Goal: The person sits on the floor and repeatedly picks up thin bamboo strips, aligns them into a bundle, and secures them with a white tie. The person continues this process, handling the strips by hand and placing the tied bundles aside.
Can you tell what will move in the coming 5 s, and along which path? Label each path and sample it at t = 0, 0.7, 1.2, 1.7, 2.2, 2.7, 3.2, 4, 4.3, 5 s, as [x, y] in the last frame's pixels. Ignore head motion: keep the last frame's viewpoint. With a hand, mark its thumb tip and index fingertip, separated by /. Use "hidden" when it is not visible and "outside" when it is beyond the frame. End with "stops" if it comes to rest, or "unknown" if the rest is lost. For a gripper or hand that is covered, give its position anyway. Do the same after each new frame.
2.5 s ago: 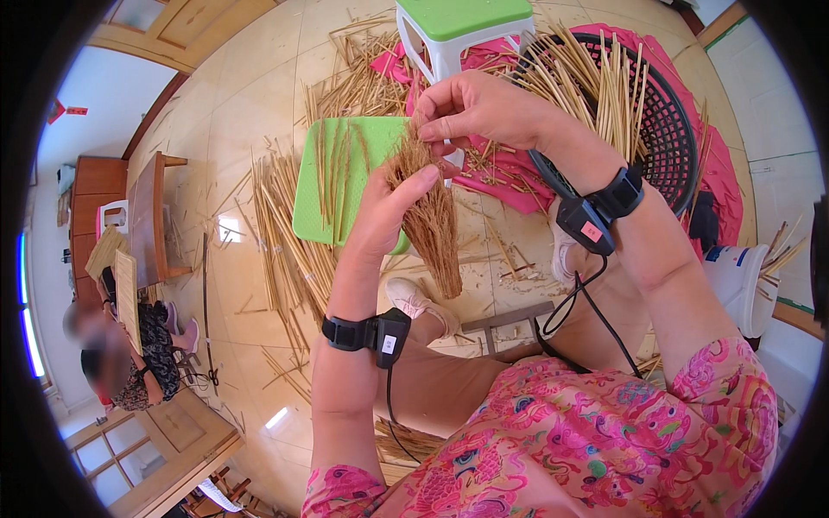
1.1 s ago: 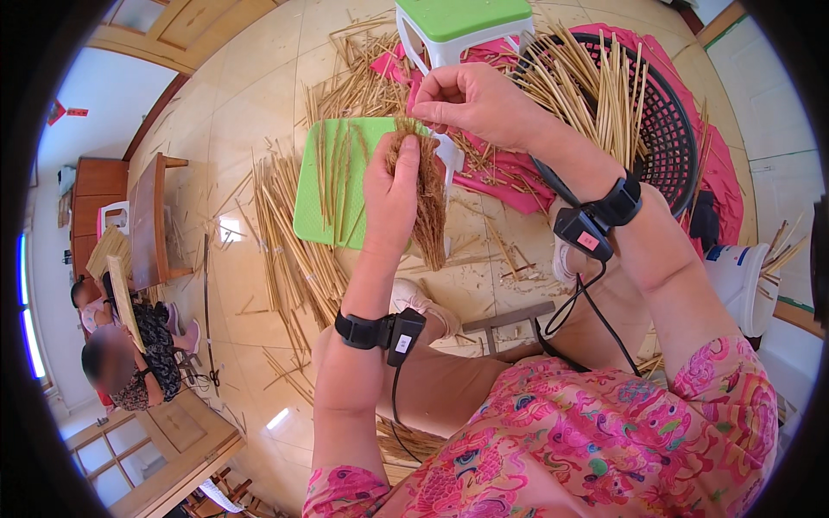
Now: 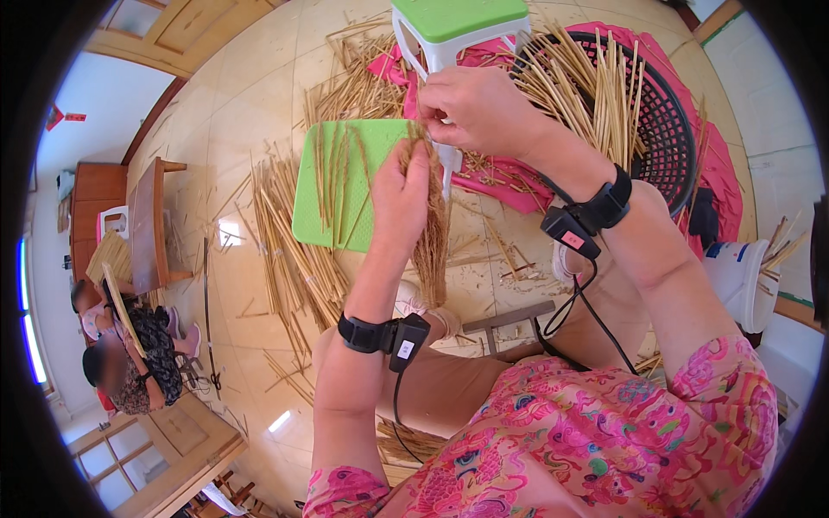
bundle of brown dried straw strands: [429, 218] [417, 211] [442, 168] [440, 215] [440, 226] [442, 236] [428, 238] [435, 239] [440, 234] [444, 231]
left hand: [420, 145]/[427, 156] [410, 146]/[402, 145] [450, 200]/[406, 118] [445, 165]/[445, 148] [439, 157]/[451, 158] [428, 149]/[441, 155] [411, 154]/[429, 170] [429, 156]/[424, 161] stops
right hand: [433, 118]/[438, 114] [402, 139]/[401, 135] [421, 144]/[422, 142] [420, 147]/[423, 148] [429, 137]/[429, 134] [427, 133]/[432, 123] [454, 141]/[472, 143] [422, 129]/[424, 132] [422, 129]/[422, 130] [429, 127]/[429, 127]

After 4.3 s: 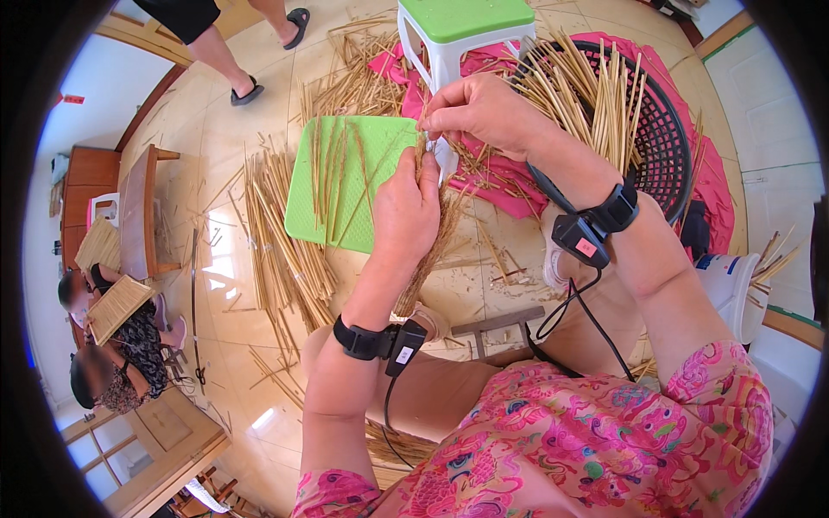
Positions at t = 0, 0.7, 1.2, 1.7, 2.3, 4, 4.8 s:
left hand: [432, 158]/[421, 157] [435, 160]/[422, 158] [434, 164]/[445, 177] [422, 157]/[418, 167] [435, 165]/[418, 166] [409, 148]/[432, 166] [417, 146]/[436, 168]
right hand: [425, 128]/[425, 129] [433, 126]/[432, 126] [482, 62]/[493, 68] [430, 118]/[422, 105] [441, 137]/[443, 130] [415, 129]/[411, 123] [427, 119]/[434, 110]

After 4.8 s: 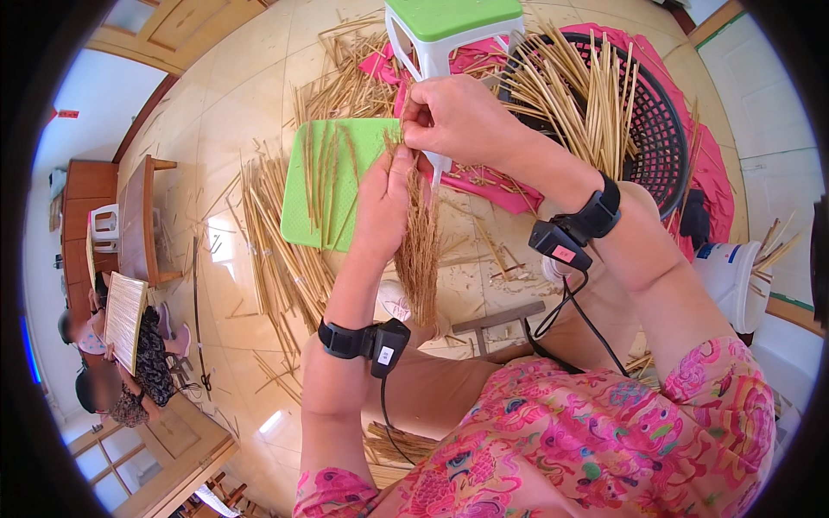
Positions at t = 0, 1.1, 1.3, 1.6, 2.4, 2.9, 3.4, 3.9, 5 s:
bundle of brown dried straw strands: [417, 236] [416, 235] [416, 233] [422, 223] [401, 187] [440, 216] [423, 178] [451, 164] [453, 178]
left hand: [406, 147]/[426, 168] [406, 150]/[424, 169] [407, 153]/[420, 168] [414, 157]/[414, 156] [346, 136]/[371, 131] [291, 135]/[321, 128] [362, 131]/[380, 127] [343, 151]/[336, 131] [391, 142]/[392, 143]
right hand: [416, 119]/[423, 110] [419, 133]/[416, 127] [419, 133]/[423, 126] [407, 135]/[412, 130] [388, 223]/[381, 159] [428, 242]/[419, 218] [400, 208]/[397, 176] [409, 153]/[414, 155] [405, 153]/[407, 155]

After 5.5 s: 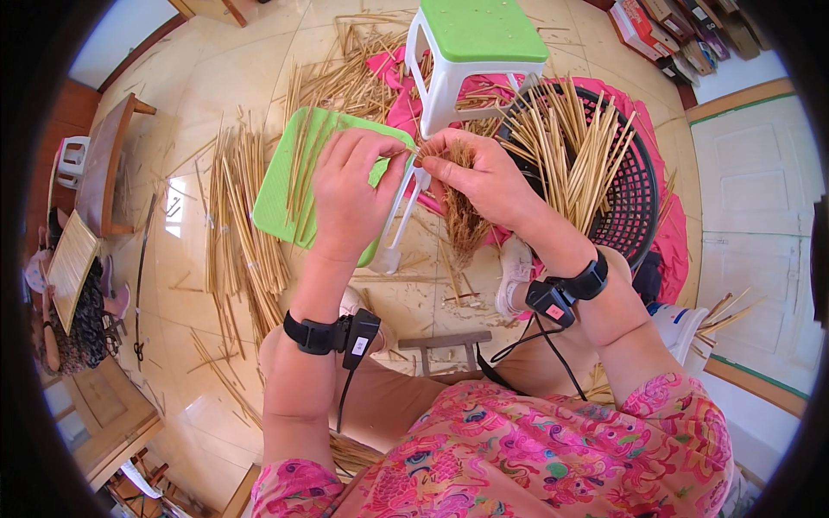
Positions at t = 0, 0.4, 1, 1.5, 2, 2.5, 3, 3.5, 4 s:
bundle of brown dried straw strands: [461, 205] [463, 197] [478, 216] [479, 201] [478, 191] [467, 178] [461, 174] [452, 216] [415, 233]
left hand: [400, 157]/[396, 149] [402, 155]/[398, 150] [408, 163]/[404, 156] [418, 165]/[416, 160] [422, 167]/[416, 165] [425, 168]/[419, 167] [429, 169]/[422, 176] [440, 167]/[443, 148] [440, 195]/[448, 192]
right hand: [423, 162]/[423, 167] [423, 160]/[427, 158] [425, 162]/[426, 164] [433, 150]/[434, 150] [432, 155]/[437, 152] [428, 166]/[430, 162] [433, 159]/[440, 152] [446, 120]/[439, 130] [474, 106]/[474, 89]

